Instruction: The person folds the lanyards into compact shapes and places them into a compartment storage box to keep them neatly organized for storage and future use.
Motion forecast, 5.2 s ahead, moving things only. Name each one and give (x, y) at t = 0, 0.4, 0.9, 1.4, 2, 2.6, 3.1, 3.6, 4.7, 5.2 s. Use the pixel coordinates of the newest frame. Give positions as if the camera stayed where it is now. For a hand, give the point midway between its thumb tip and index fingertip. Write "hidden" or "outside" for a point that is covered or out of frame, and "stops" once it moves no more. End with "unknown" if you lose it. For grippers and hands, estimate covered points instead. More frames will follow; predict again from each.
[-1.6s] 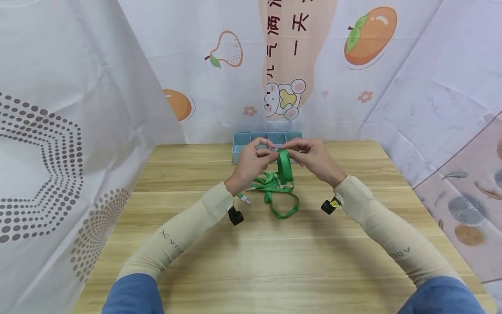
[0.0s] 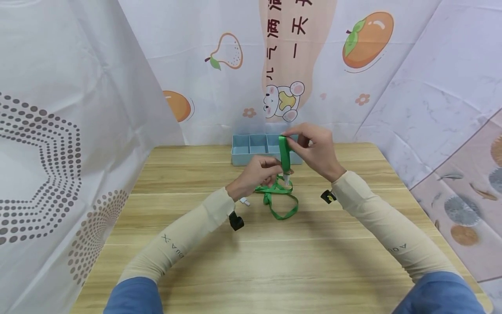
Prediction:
green lanyard with white clip: (285, 157) (284, 156) (283, 151) (283, 150) (281, 147) (285, 146) (285, 151) (282, 151) (280, 148) (278, 148)
left hand: (286, 170) (280, 162) (276, 162) (280, 162) (274, 156) (281, 163) (283, 165) (284, 165) (275, 162) (278, 165)
right hand: (284, 137) (285, 134) (288, 129) (289, 130) (288, 126) (288, 127) (287, 130) (285, 131) stops

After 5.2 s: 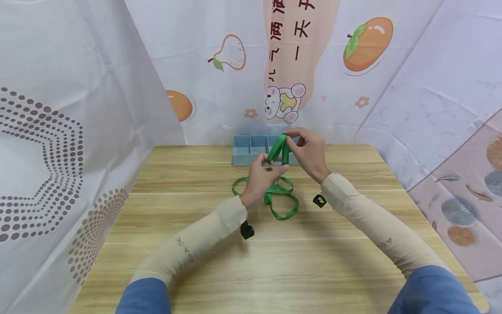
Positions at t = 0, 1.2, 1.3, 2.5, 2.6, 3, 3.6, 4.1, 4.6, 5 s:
green lanyard with white clip: (279, 149) (280, 152) (280, 152) (281, 150) (282, 150) (281, 151) (281, 153) (281, 154) (281, 158) (277, 160)
right hand: (284, 133) (282, 134) (282, 134) (283, 133) (283, 133) (283, 135) (281, 138) (280, 139) (284, 140) (283, 148)

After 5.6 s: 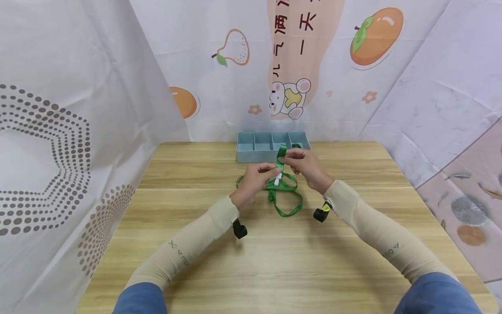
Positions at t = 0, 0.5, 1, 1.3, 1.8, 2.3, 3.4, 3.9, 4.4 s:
green lanyard with white clip: (281, 160) (281, 168) (277, 169) (276, 168) (277, 169) (275, 163) stops
left hand: (279, 169) (278, 170) (275, 170) (273, 170) (274, 168) (274, 165) (271, 161) (267, 158) (269, 165)
right hand: (279, 158) (280, 159) (278, 160) (276, 160) (277, 160) (277, 155) (271, 170) stops

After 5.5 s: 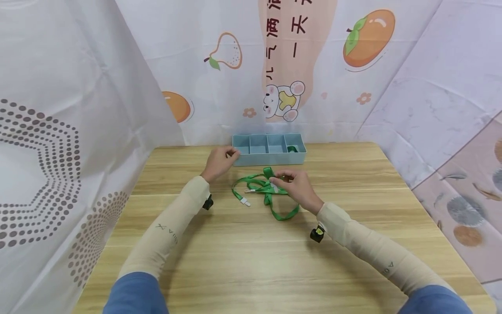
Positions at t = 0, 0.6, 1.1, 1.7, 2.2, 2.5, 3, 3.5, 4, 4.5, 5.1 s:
green lanyard with white clip: (269, 174) (270, 176) (272, 178) (272, 173) (270, 153) (275, 143) (277, 138) (275, 137) (274, 140) (273, 147) (273, 151)
right hand: (269, 180) (270, 182) (271, 184) (272, 178) (271, 158) (274, 147) (277, 143) (276, 142) (276, 145) (275, 151) (275, 153)

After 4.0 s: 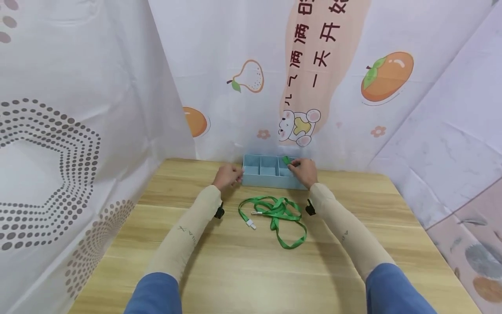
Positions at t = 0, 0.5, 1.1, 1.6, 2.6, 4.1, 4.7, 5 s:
green lanyard with white clip: (287, 161) (285, 168) (284, 172) stops
left hand: (240, 176) (240, 176) (240, 176) (238, 177) (238, 175) (240, 175) (242, 184) (248, 196)
right hand: (288, 167) (286, 172) (286, 174) (288, 172) (286, 168) (287, 205) (288, 208) (290, 211)

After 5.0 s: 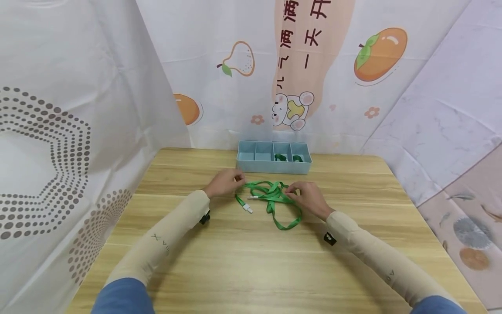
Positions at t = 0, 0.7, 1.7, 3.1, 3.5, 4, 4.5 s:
green lanyard with white clip: (273, 192) (273, 192) (273, 186) (270, 173) (270, 173) (281, 166) (288, 153)
left hand: (244, 183) (252, 202) (270, 186) (273, 163) (273, 163) (281, 177) (267, 181)
right hand: (285, 196) (286, 202) (268, 177) (277, 142) (279, 137) (300, 114) (329, 103)

